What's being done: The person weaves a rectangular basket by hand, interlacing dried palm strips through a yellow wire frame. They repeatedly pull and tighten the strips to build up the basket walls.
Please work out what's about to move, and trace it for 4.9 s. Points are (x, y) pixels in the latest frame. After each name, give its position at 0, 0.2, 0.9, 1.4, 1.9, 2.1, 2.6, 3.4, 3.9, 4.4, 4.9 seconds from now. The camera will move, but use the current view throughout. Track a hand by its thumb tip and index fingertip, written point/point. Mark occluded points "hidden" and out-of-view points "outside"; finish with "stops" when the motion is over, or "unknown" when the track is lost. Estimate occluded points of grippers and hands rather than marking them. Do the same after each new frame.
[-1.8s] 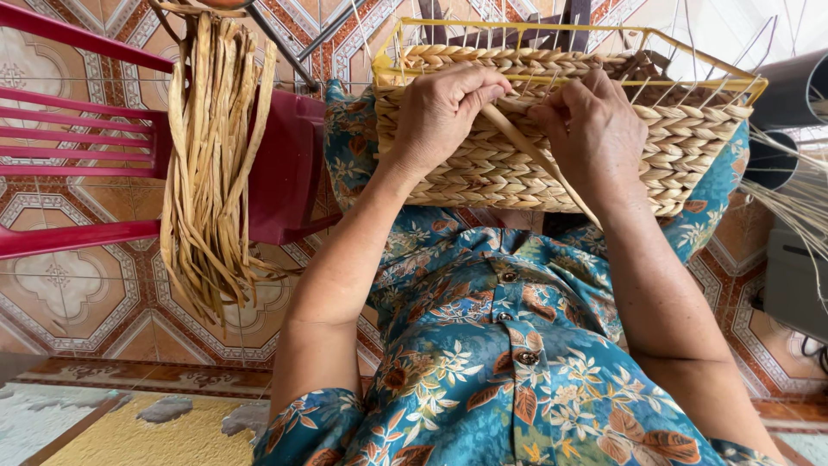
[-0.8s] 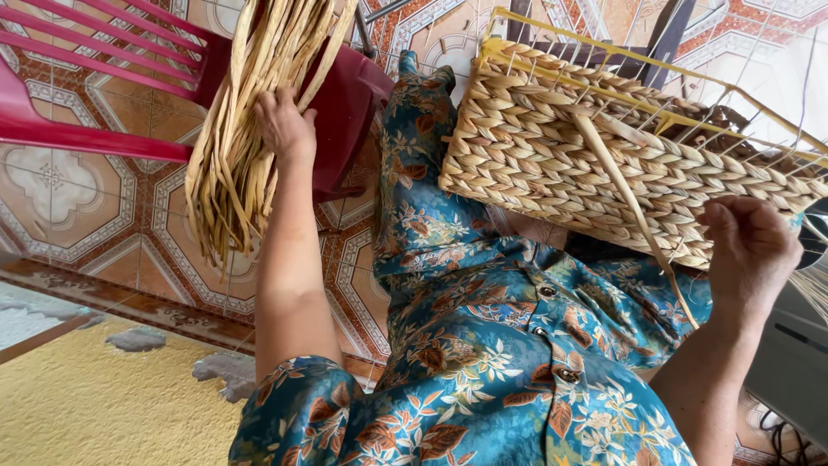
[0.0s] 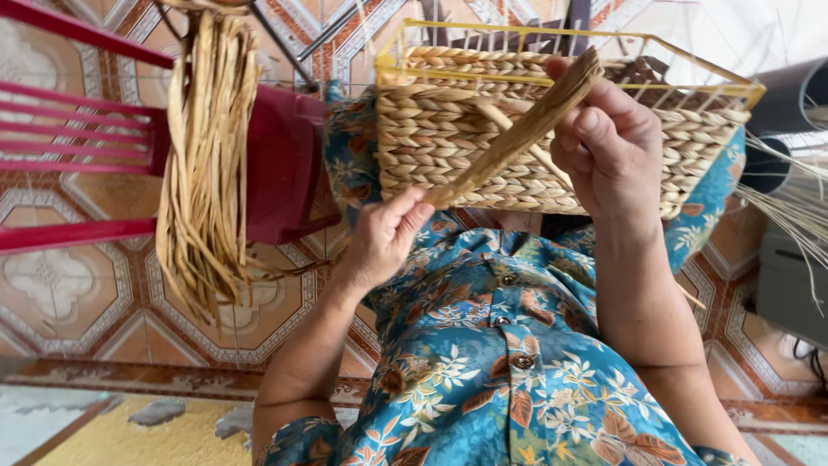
long wide dried palm strip: (479, 168) (509, 199) (512, 208) (535, 224) (561, 205) (554, 237) (517, 355) (620, 195) (651, 157) (687, 113) (685, 127)
tapered dried palm strip: (550, 162) (550, 162) (550, 162) (550, 162) (550, 162) (550, 162) (550, 162) (550, 162) (590, 192) (553, 169) (613, 170)
left hand: (427, 204)/(437, 205) (483, 217)/(484, 220) (512, 225)/(533, 199) (534, 226)/(520, 222) (527, 237)/(536, 217) (533, 259)/(527, 239) (479, 337)/(465, 326) (534, 228)/(546, 189) (491, 98)/(487, 83) (480, 111)/(479, 107) (485, 118)/(494, 106)
right hand: (586, 117)/(566, 84) (618, 117)/(596, 114) (513, 259)/(531, 248) (530, 245)/(544, 245) (599, 226)/(626, 227) (590, 276)/(587, 233) (594, 395)/(629, 370) (749, 250)/(733, 236) (665, 232)/(668, 216) (511, 93)/(515, 74) (496, 105)/(515, 100)

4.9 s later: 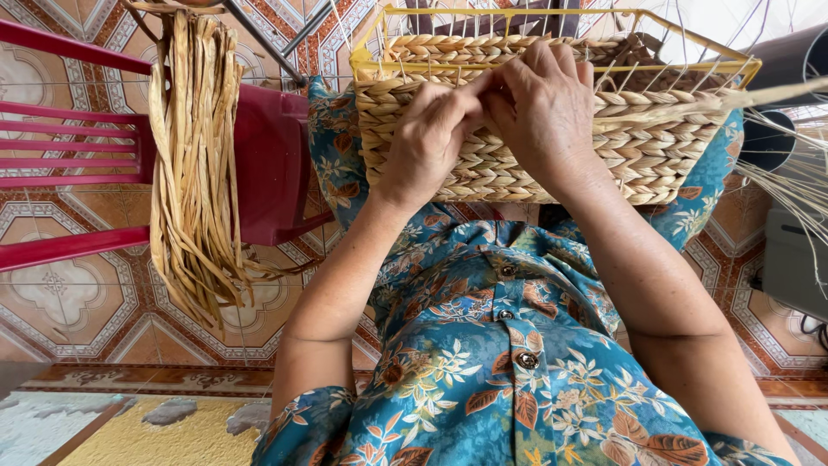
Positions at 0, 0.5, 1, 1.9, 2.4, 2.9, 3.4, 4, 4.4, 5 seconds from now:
long wide dried palm strip: (686, 109) (704, 100) (696, 134) (685, 188) (625, 173) (708, 109) (602, 44) (613, 45) (583, 81) (648, 136)
tapered dried palm strip: (609, 162) (679, 160) (637, 180) (616, 88) (604, 99) (656, 66) (585, 91) (542, 204) (568, 204) (561, 195)
left hand: (472, 109)/(481, 97) (490, 96)/(495, 87) (494, 92)/(495, 90) (504, 81)/(505, 87) (498, 79)/(508, 75) (504, 96)/(512, 84) (511, 87)/(504, 80) (499, 87)/(507, 82) (521, 75)/(525, 78) (503, 71)/(511, 55)
right hand: (483, 95)/(503, 89) (532, 120)/(539, 116) (520, 83)/(525, 87) (529, 115)/(545, 83) (591, 109)/(618, 93) (525, 114)/(539, 101) (586, 85)/(601, 70) (541, 77)/(539, 62) (576, 102)/(588, 66) (675, 145)/(690, 168)

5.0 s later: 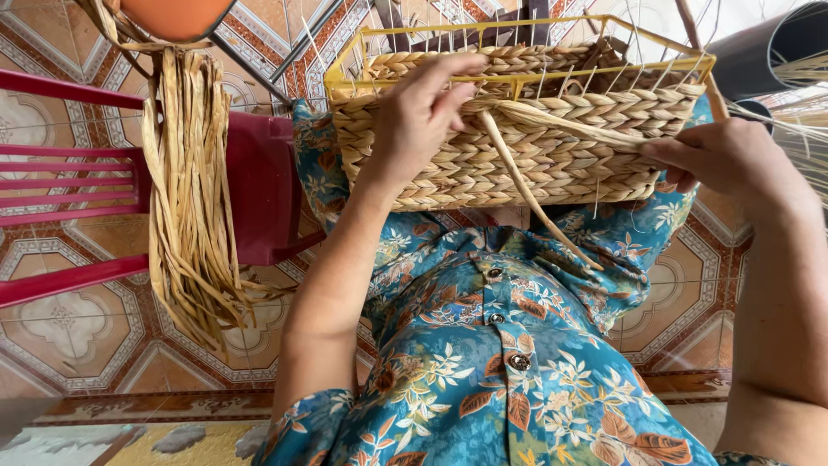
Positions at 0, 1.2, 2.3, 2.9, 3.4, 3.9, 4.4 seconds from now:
long wide dried palm strip: (621, 138) (612, 129) (603, 144) (608, 142) (628, 139) (622, 149) (626, 140)
tapered dried palm strip: (533, 201) (567, 63) (530, 103) (513, 67) (560, 94) (564, 84) (559, 76)
left hand: (472, 88)/(478, 73) (503, 100)/(493, 99) (498, 126)/(499, 111) (493, 110)/(487, 107) (494, 110)/(491, 98) (532, 96)/(517, 98) (475, 103)/(487, 93)
right hand: (646, 146)/(665, 167) (638, 46)/(640, 36) (507, 95)/(481, 98) (545, 56)/(522, 39) (558, 85)/(544, 84) (555, 32)/(544, 40) (560, 87)/(560, 64)

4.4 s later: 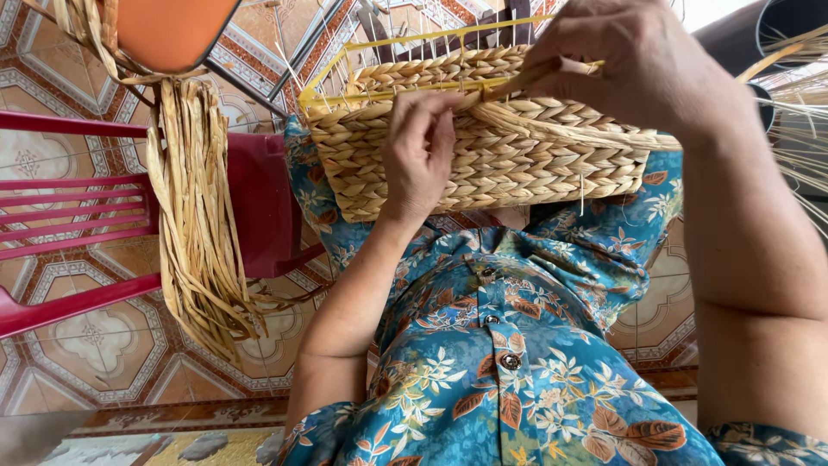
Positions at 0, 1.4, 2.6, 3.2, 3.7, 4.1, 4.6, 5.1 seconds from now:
long wide dried palm strip: (608, 137) (643, 101) (629, 97) (688, 93) (594, 108) (618, 105) (623, 46) (656, 51)
tapered dried palm strip: (530, 78) (585, 45) (581, 174) (597, 50) (573, 127) (592, 125) (606, 92) (560, 115)
left hand: (451, 110)/(461, 99) (502, 86)/(503, 87) (504, 97)/(514, 89) (514, 92)/(508, 88) (533, 98)/(540, 95) (507, 86)/(515, 73) (548, 89)/(535, 95) (540, 80)/(541, 84)
right hand: (530, 91)/(528, 67) (615, 252)/(607, 230) (603, 104)/(630, 91) (552, 102)/(566, 109) (587, 112)/(611, 99) (632, 95)/(646, 87) (591, 109)/(605, 103) (538, 117)/(548, 119)

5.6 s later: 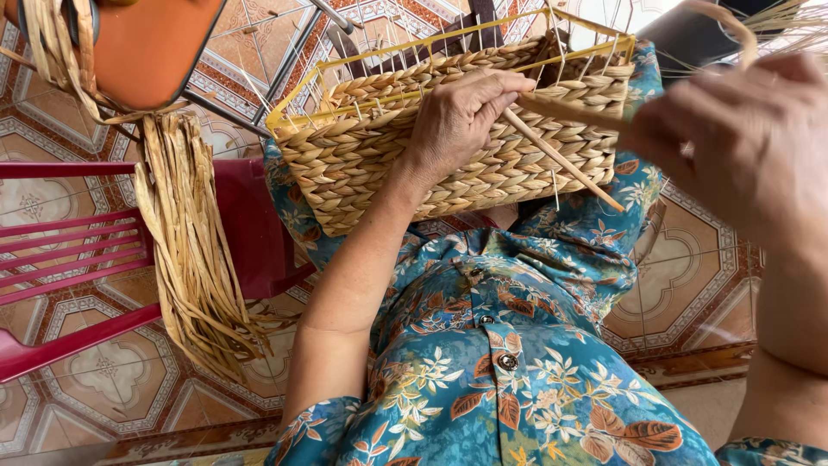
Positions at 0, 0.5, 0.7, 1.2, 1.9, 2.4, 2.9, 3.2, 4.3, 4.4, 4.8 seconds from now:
woven basket with yellow wire frame: (453, 129) (454, 131) (453, 132) (454, 133) (448, 134) (459, 139) (469, 139) (473, 143) (468, 115) (465, 109) (445, 121)
long wide dried palm strip: (615, 123) (631, 93) (637, 89) (685, 114) (591, 131) (614, 144) (658, 145) (671, 159) (662, 135) (656, 137) (572, 114)
tapered dried palm strip: (563, 160) (565, 153) (549, 138) (603, 45) (577, 90) (588, 106) (611, 102) (617, 112) (609, 95) (610, 98) (578, 91)
left hand: (513, 99)/(525, 87) (498, 93)/(497, 72) (506, 85)/(501, 72) (517, 85)/(513, 87) (529, 91)/(534, 86) (492, 107)/(501, 89) (525, 93)/(531, 80) (521, 102)/(524, 93) (511, 87)/(512, 76) (516, 85)/(517, 71) (518, 79)/(513, 71)
right hand: (629, 145)/(654, 135) (688, 98)/(708, 98) (562, 162)/(578, 141) (551, 88)/(551, 77) (598, 91)/(616, 83) (623, 125)/(632, 127) (726, 208)/(720, 197) (703, 157)/(686, 161) (736, 120)/(740, 113) (709, 168)/(713, 152) (585, 152)/(595, 114)

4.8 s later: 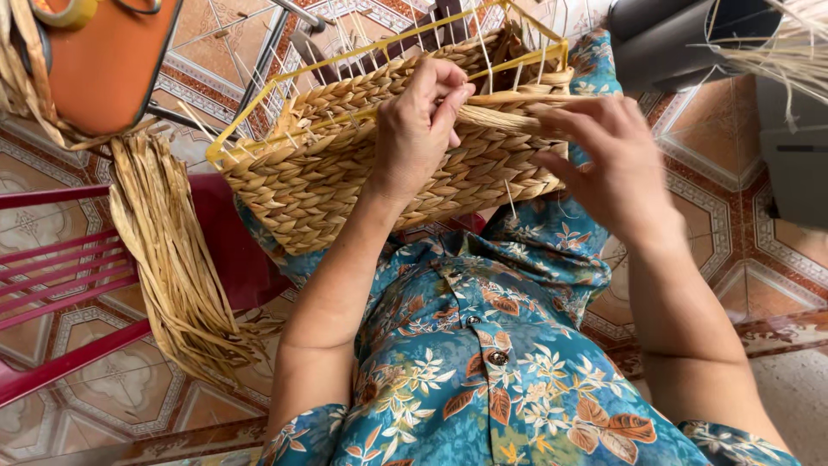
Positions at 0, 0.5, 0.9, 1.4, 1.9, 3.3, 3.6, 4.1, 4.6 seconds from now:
long wide dried palm strip: (524, 123) (558, 20) (538, 59) (520, 22) (522, 24) (595, 83) (550, 91) (537, 99) (563, 99)
tapered dried palm strip: (530, 98) (553, 84) (512, 116) (518, 135) (498, 111) (505, 139) (548, 60) (582, 64) (551, 72)
thin pale reed stick: hidden hidden hidden (597, 54) (508, 86) hidden hidden hidden hidden
left hand: (470, 90)/(464, 82) (494, 84)/(485, 89) (480, 101)/(482, 96) (483, 79)/(481, 80) (481, 80)/(480, 78) (498, 87)/(490, 75) (518, 81)/(510, 82) (516, 68)/(514, 72) (501, 74)/(505, 54)
right hand: (538, 161)/(545, 123) (524, 115)/(520, 109) (516, 73)/(516, 74) (562, 83)/(560, 86) (509, 110)/(502, 88) (520, 166)/(531, 146) (563, 86)/(564, 81) (542, 85)/(554, 72) (584, 59)/(594, 52)

